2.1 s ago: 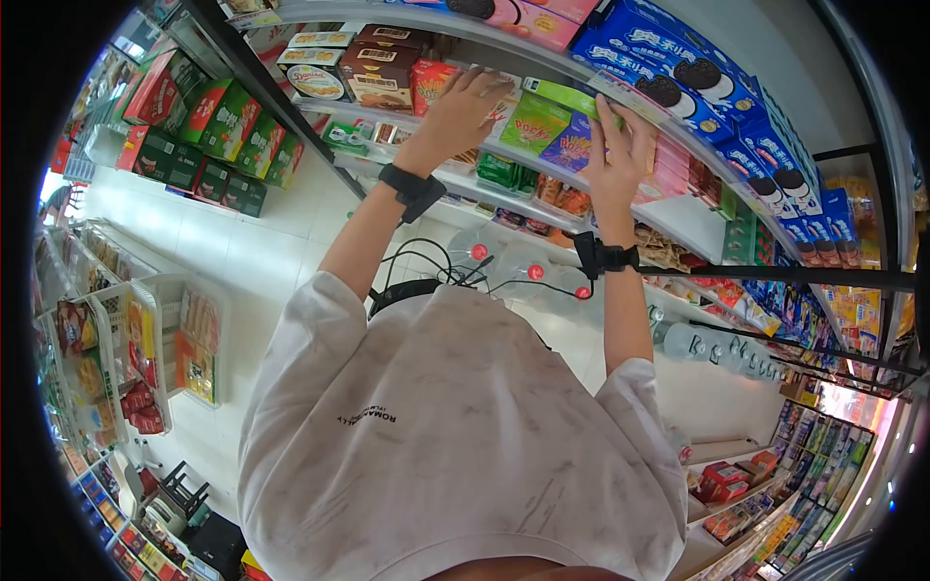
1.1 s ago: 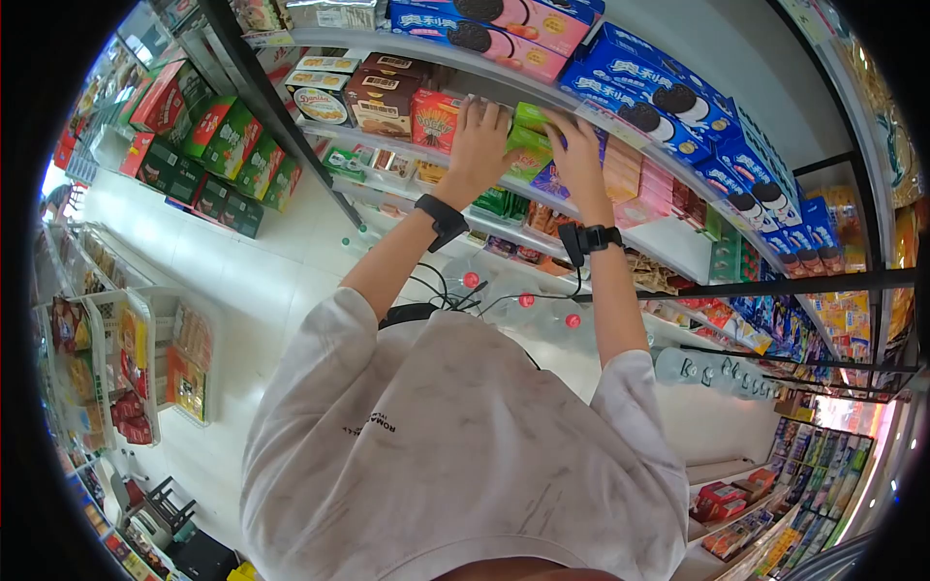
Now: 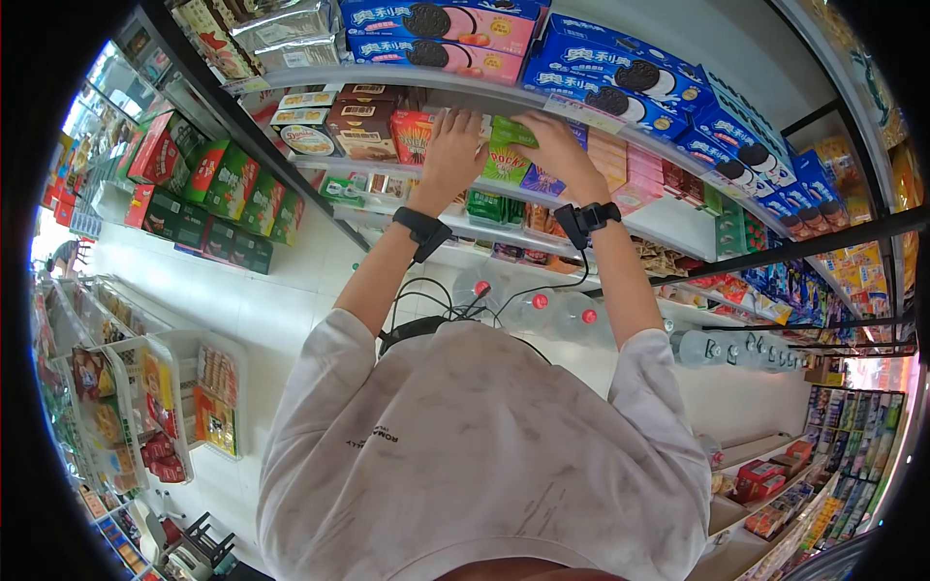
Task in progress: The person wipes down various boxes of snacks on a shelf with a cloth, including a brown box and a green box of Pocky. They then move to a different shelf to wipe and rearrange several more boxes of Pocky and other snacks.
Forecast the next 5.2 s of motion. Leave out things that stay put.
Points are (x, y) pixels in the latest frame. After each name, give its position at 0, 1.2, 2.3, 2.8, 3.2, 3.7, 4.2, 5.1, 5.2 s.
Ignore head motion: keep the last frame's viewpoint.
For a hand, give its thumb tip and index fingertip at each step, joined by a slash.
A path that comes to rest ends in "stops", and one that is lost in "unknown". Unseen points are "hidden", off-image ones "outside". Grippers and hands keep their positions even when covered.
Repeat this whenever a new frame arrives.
left hand: (484, 144)/(478, 115) (479, 144)/(483, 115) (492, 148)/(495, 118) (495, 142)/(493, 115) (495, 130)/(494, 114) (486, 118)/(480, 110) (489, 116)/(484, 109) (473, 150)/(486, 115) (471, 149)/(485, 113)
right hand: (514, 148)/(515, 119) (506, 152)/(508, 117) (507, 152)/(511, 119) (507, 148)/(511, 120) (511, 144)/(515, 122) (510, 129)/(512, 114) (516, 126)/(517, 112) (516, 129)/(516, 117) (509, 135)/(514, 118)

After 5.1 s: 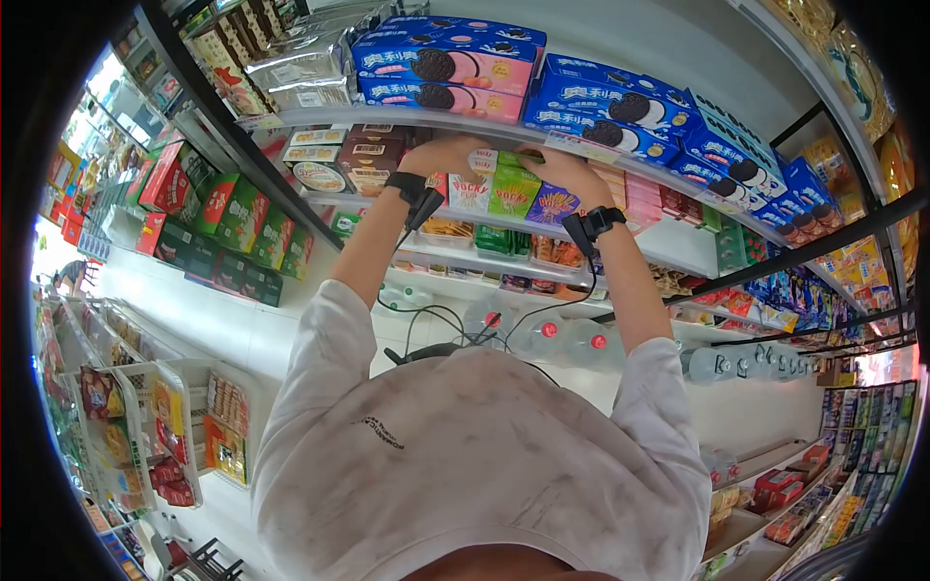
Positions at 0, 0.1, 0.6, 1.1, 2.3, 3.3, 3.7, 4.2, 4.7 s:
green Pocky box: (514, 161) (514, 162) (511, 166) (510, 167) (510, 169) (508, 169) (510, 167) (509, 183) (509, 183)
left hand: (479, 185)/(490, 151) (478, 184)/(489, 149) (476, 184)/(486, 153) (490, 184)/(492, 151) (481, 182)/(493, 150) (485, 189)/(495, 152) (491, 185)/(496, 147) (470, 200)/(477, 141) (457, 216)/(460, 192)
right hand: (519, 164)/(518, 152) (512, 170)/(516, 153) (509, 184)/(508, 151) (506, 188)/(507, 156) (509, 188)/(511, 153) (506, 188)/(507, 149) (505, 188)/(509, 147) (508, 203)/(519, 154) (592, 300)/(620, 274)

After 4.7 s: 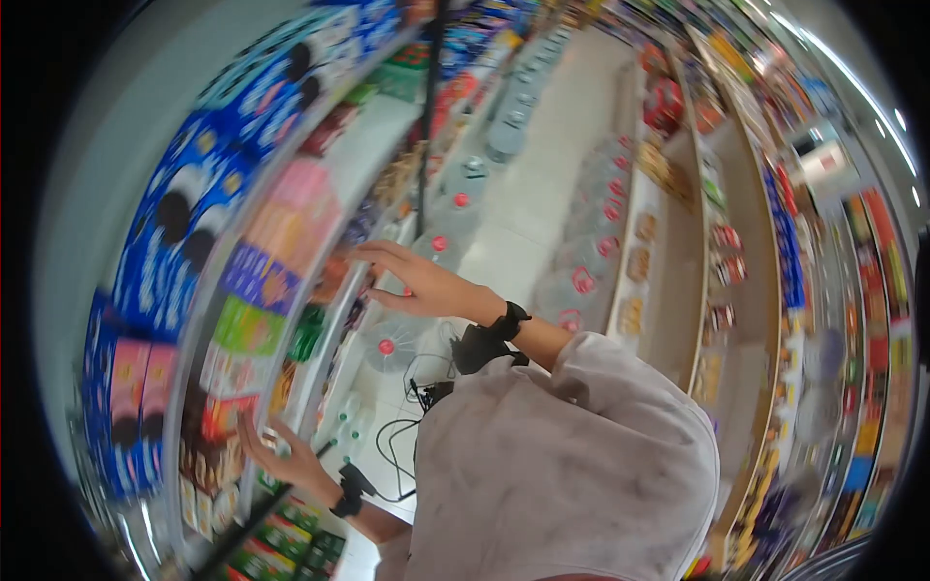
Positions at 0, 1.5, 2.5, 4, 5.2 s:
dark brown biscuit stick box: (722, 317) (735, 306) (442, 198) (498, 134) (483, 179)
left hand: (266, 419)/(243, 412) (569, 189)/(572, 173) (446, 237)/(409, 217) (496, 165)/(457, 154) (493, 188)/(469, 185)
right hand: (377, 302)/(358, 260) (730, 301)/(735, 300) (478, 261)/(460, 187) (511, 149)/(484, 127) (493, 171)/(478, 169)

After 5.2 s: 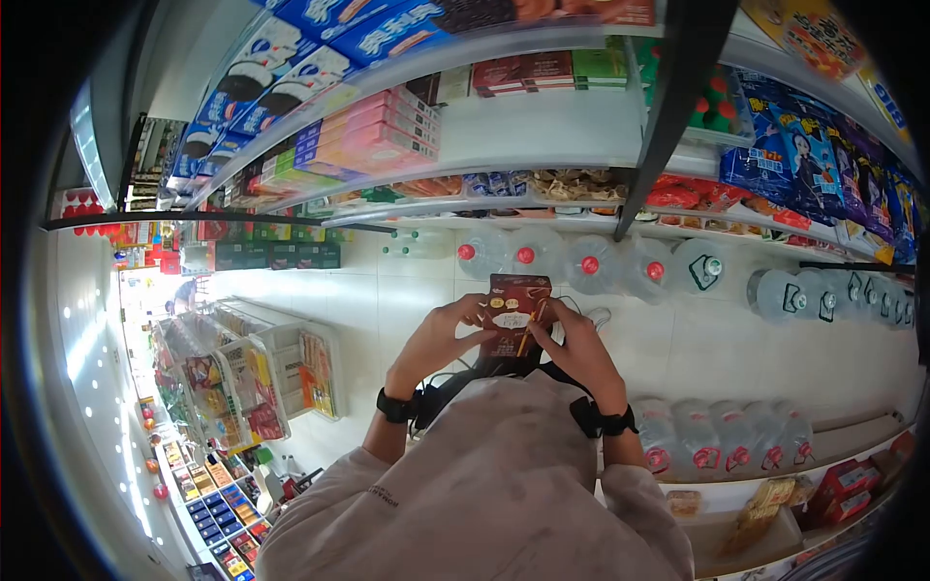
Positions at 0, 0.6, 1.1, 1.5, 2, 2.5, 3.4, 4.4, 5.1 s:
dark brown biscuit stick box: (513, 317) (451, 297) (365, 275) (328, 257) (375, 250) (434, 168) (435, 134) (428, 137) (428, 137)
left hand: (493, 335)/(491, 301) (427, 317)/(424, 284) (354, 295)/(350, 264) (324, 276)/(320, 245) (373, 259)/(367, 221) (400, 222)/(390, 189) (374, 219)/(375, 214) (350, 236)/(351, 232) (233, 334)/(217, 323)
right hand: (534, 327)/(540, 303) (473, 319)/(482, 296) (394, 290)/(402, 269) (355, 270)/(356, 238) (382, 284)/(394, 246) (457, 194)/(470, 168) (455, 144)/(457, 120) (456, 172)/(474, 132) (523, 313)/(549, 286)

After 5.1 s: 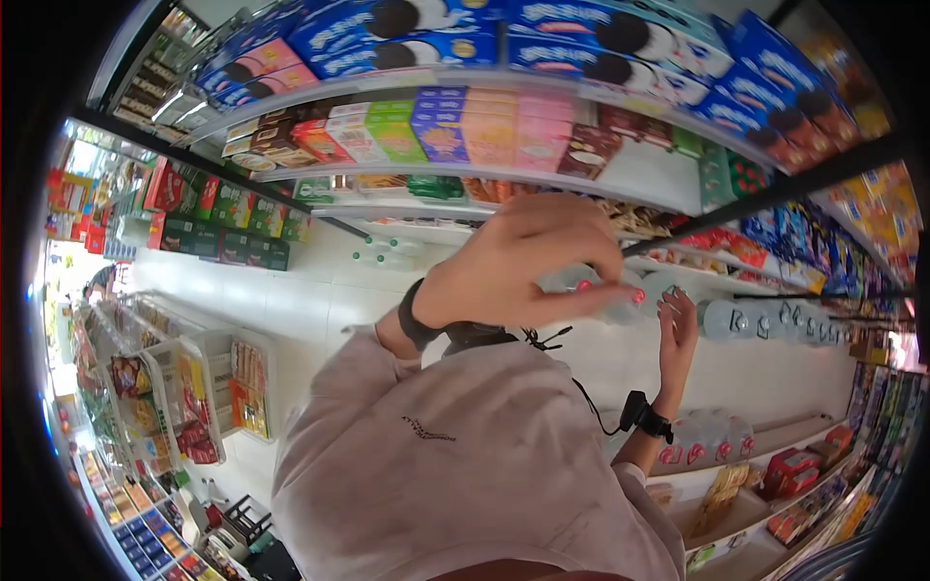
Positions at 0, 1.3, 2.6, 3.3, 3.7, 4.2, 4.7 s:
left hand: (616, 293)/(612, 274) (758, 382)/(756, 377) (722, 447)/(736, 424) (672, 443)/(685, 419) (696, 438)/(711, 420) (695, 401)/(705, 392) (709, 425)/(697, 422)
right hand: (666, 308)/(677, 290) (681, 504)/(685, 505) (668, 535)/(668, 531) (673, 478)/(683, 471) (677, 500)/(683, 495) (649, 496)/(656, 500) (611, 544)/(595, 541)

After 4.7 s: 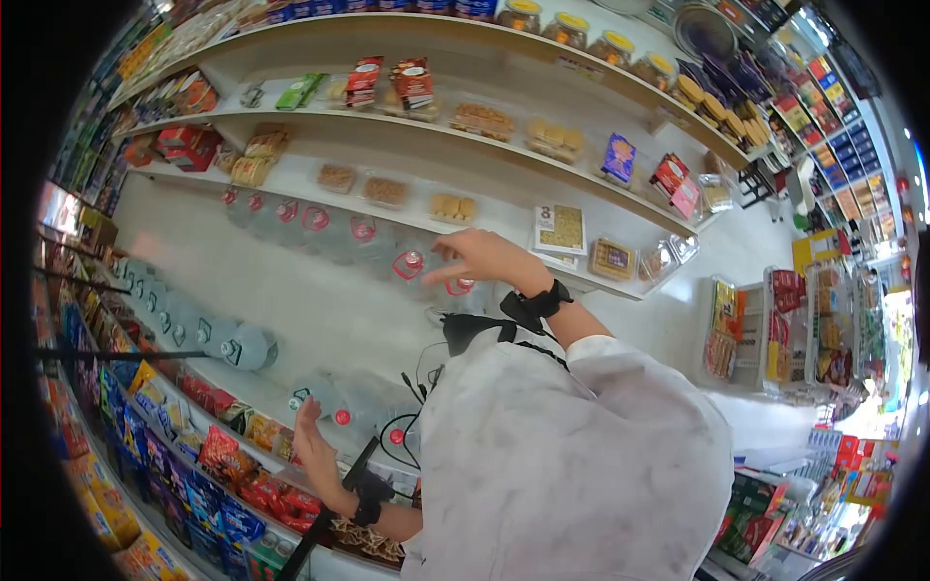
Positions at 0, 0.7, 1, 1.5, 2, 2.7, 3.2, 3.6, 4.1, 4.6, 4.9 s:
red-pink biscuit stick box: (670, 174) (670, 174) (670, 174) (675, 168) (679, 163) (540, 191) (492, 197) (466, 215) (402, 264) (333, 369) (322, 369)
reddish-brown biscuit stick box: hidden hidden hidden hidden hidden (682, 169) (668, 167) (634, 137) (401, 274) (326, 373) (328, 338)
left hand: (301, 415)/(310, 400) (340, 368)/(336, 358) (344, 369)/(337, 360) (382, 321)/(370, 317) (500, 246)/(490, 245) (544, 191)/(530, 172) (492, 194)/(469, 179) (463, 213)/(436, 197) (382, 280)/(366, 277) (322, 382)/(297, 377) (311, 371)/(289, 365)
right hand: (426, 280)/(441, 259) (499, 234)/(510, 244) (548, 213)/(559, 213) (653, 174)/(691, 166) (663, 179)/(676, 163) (660, 179)/(689, 163) (662, 184)/(671, 167) (648, 162)/(648, 148) (456, 306)/(428, 287) (360, 384)/(344, 351) (354, 346)/(345, 311)

